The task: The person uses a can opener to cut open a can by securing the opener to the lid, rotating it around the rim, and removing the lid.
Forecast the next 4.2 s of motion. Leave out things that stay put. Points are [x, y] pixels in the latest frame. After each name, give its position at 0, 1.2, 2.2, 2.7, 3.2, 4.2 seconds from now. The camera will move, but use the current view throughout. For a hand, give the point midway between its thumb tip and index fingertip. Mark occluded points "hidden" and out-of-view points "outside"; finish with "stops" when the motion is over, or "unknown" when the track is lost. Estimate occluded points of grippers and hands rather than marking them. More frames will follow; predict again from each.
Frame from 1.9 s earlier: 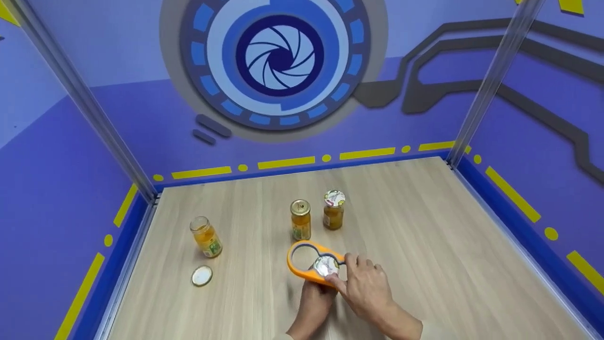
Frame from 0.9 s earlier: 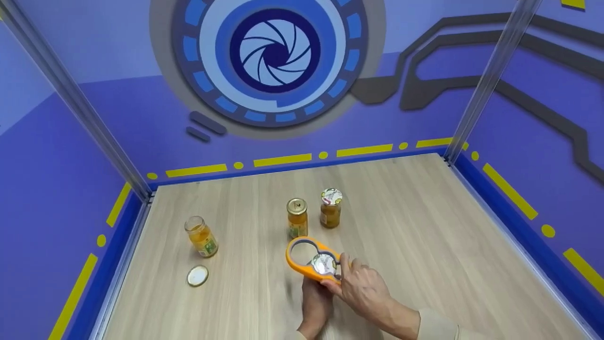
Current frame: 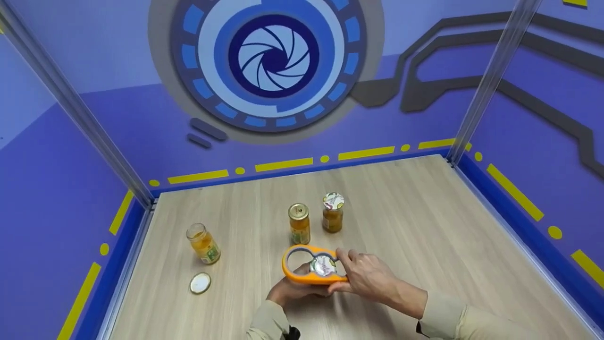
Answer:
orange jar opener: [314, 265] [312, 265] [308, 269] [306, 268] [305, 269] [311, 281]
white patterned jar lid: [323, 266] [320, 270] [317, 271] [313, 267] [312, 267] [319, 278]
left hand: [335, 277] [311, 272] [329, 284] [326, 278] [324, 278] [324, 298]

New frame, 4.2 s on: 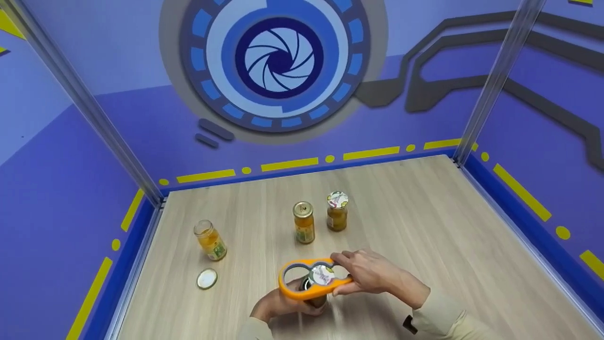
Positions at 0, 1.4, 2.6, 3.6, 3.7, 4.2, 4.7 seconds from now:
orange jar opener: [314, 278] [335, 273] [337, 273] [342, 271] [342, 270] [335, 270] [328, 268]
white patterned jar lid: [322, 275] [341, 272] [344, 273] [349, 271] [348, 269] [341, 270] [334, 267]
dark jar with pink label: [315, 293] [271, 279] [259, 236] [256, 225] stops
left hand: [328, 295] [285, 281] [268, 237] [262, 230] [261, 230] [254, 239] [283, 256]
right hand: [335, 278] [355, 277] [357, 277] [361, 277] [361, 276] [355, 275] [347, 273]

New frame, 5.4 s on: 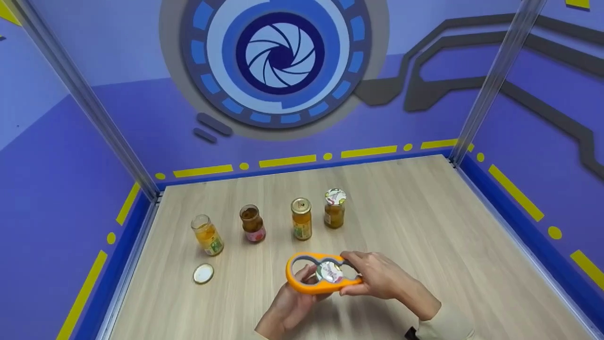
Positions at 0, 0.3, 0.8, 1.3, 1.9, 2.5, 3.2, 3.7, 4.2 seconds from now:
orange jar opener: [322, 274] [319, 282] [316, 287] [313, 289] [313, 291] [312, 291] [323, 282] [326, 281] [327, 279]
white patterned jar lid: [329, 272] [326, 281] [325, 285] [322, 288] [321, 288] [320, 290] [282, 278] [249, 248] [254, 252]
left hand: [318, 267] [324, 273] [327, 277] [326, 281] [326, 284] [326, 288] [286, 272] [260, 248] [263, 253]
right hand: [342, 277] [339, 285] [336, 290] [334, 292] [333, 292] [333, 291] [343, 285] stops

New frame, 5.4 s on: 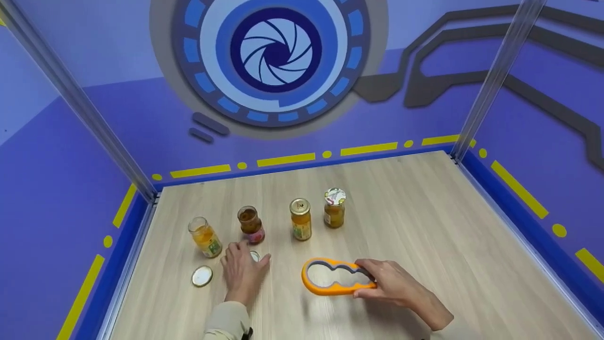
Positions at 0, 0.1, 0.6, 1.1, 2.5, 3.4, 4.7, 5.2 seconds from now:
orange jar opener: [338, 276] [339, 275] [340, 270] [342, 268] [335, 251] [317, 251] [310, 260] [306, 258]
yellow jar with gold lid: [301, 220] [301, 220] [301, 220] [302, 219] [303, 245] [312, 264] [317, 272] [315, 270]
left hand: [263, 253] [267, 248] [293, 225] [303, 215] [310, 242] [318, 259] [327, 271] [321, 272]
right hand: [355, 282] [357, 281] [359, 278] [360, 275] [353, 260] [337, 256] [331, 269] [327, 278]

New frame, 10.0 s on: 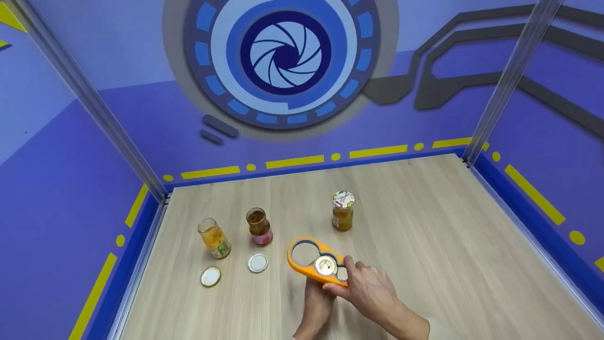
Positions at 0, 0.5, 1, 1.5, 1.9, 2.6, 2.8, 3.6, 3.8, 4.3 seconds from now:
left hand: [334, 275] [334, 276] [334, 276] [333, 278] [333, 277] [321, 271] [320, 275] [323, 271] stops

